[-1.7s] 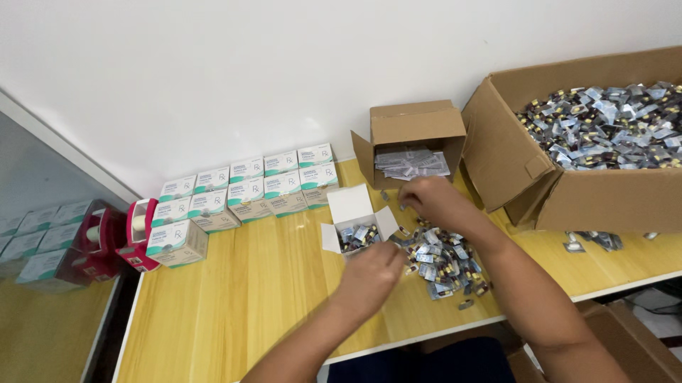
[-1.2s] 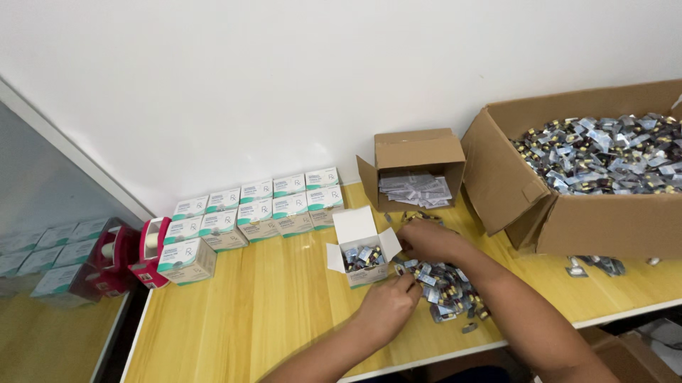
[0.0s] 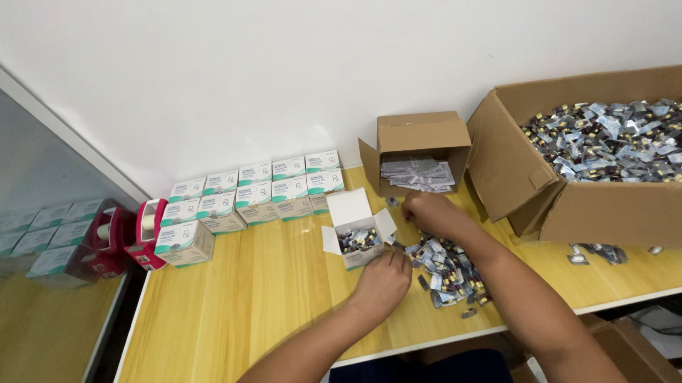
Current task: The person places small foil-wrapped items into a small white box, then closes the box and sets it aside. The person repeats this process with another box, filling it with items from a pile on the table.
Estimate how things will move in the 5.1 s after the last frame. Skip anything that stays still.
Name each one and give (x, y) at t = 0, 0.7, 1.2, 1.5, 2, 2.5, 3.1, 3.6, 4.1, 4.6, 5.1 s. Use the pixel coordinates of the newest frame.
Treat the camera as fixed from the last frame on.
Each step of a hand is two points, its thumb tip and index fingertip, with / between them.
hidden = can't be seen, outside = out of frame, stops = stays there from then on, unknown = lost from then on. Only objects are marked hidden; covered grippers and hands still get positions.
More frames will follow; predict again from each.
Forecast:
left hand: (398, 276)/(402, 260) (389, 286)/(394, 277) (386, 257)/(394, 237) (402, 274)/(409, 258) (406, 278)/(409, 271) (354, 224)/(352, 221) (397, 268)/(405, 249) (390, 265)/(398, 253) (388, 262)/(397, 245) (396, 276)/(401, 265) (391, 277)/(398, 264)
right hand: (413, 219)/(408, 217) (384, 218)/(382, 211) (430, 216)/(421, 211) (418, 229)/(413, 223) (414, 217)/(410, 211) (389, 219)/(381, 208) (411, 213)/(402, 206) (410, 213)/(408, 210) (406, 227)/(399, 226) (386, 218)/(383, 206) (396, 227)/(392, 222)

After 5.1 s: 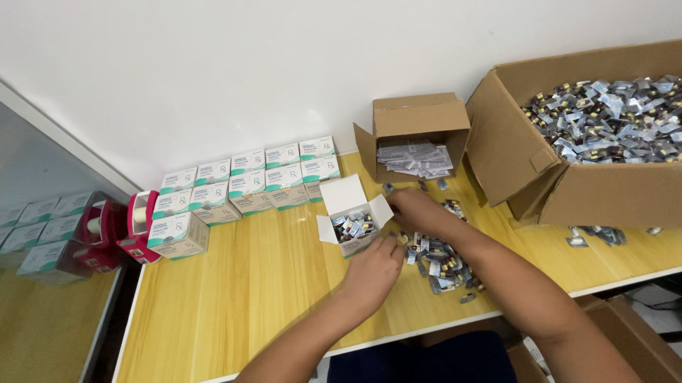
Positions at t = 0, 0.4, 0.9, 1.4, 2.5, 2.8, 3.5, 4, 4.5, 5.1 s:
small foil-wrapped capsule: hidden (396, 252) (396, 249) (361, 216) hidden hidden hidden hidden hidden hidden
small foil-wrapped capsule: hidden (393, 237) (393, 237) (393, 237) (360, 218) hidden hidden hidden hidden hidden
left hand: (389, 265)/(396, 252) (364, 236)/(371, 218) (395, 267)/(398, 256) (364, 232)/(368, 212) (361, 251)/(363, 244) (357, 257)/(357, 256) (380, 257)/(381, 252) (406, 270)/(398, 258) (405, 276)/(406, 270) (389, 240)/(388, 226)
right hand: (394, 214)/(389, 209) (398, 210)/(397, 207) (390, 184)/(392, 177) (406, 222)/(404, 218) (402, 204)/(401, 199) (395, 219)/(395, 214) (387, 224)/(385, 219) (411, 238)/(412, 238) (384, 208)/(384, 200) (423, 234)/(420, 227)

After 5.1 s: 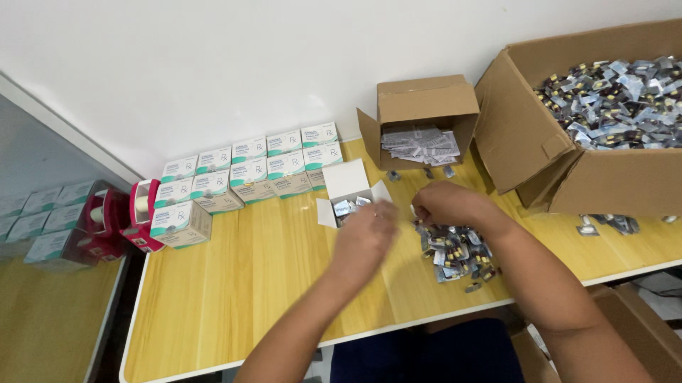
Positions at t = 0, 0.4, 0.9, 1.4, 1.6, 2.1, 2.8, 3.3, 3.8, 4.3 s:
left hand: (395, 230)/(394, 216) (421, 267)/(430, 254) (421, 265)/(428, 257) (347, 212)/(352, 196) (383, 235)/(386, 226) (405, 266)/(410, 257) (400, 244)/(393, 240) (421, 276)/(426, 268) (389, 238)/(397, 225) (387, 234)/(380, 231)
right hand: (429, 225)/(427, 217) (431, 225)/(425, 218) (407, 190)/(407, 186) (406, 198)/(403, 184) (426, 235)/(407, 207) (417, 214)/(414, 212) (406, 197)/(411, 191) (429, 218)/(419, 198) (419, 200)/(422, 196) (379, 196)/(384, 190)

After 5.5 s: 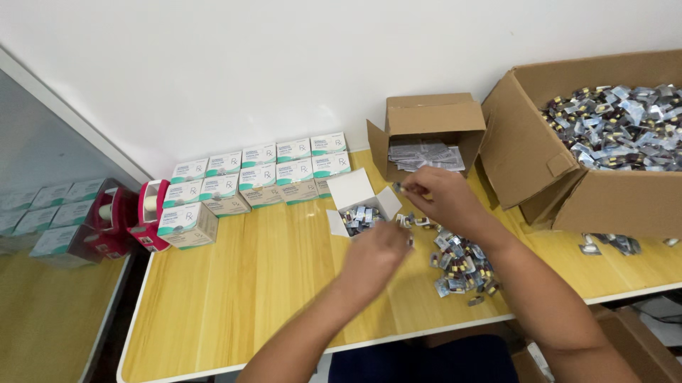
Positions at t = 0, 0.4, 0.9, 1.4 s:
left hand: (408, 252)/(408, 236) (420, 274)/(424, 268) (389, 243)/(395, 236) (407, 258)/(413, 243)
right hand: (404, 193)/(406, 186) (403, 210)/(404, 198) (426, 228)/(423, 224) (389, 202)/(388, 194)

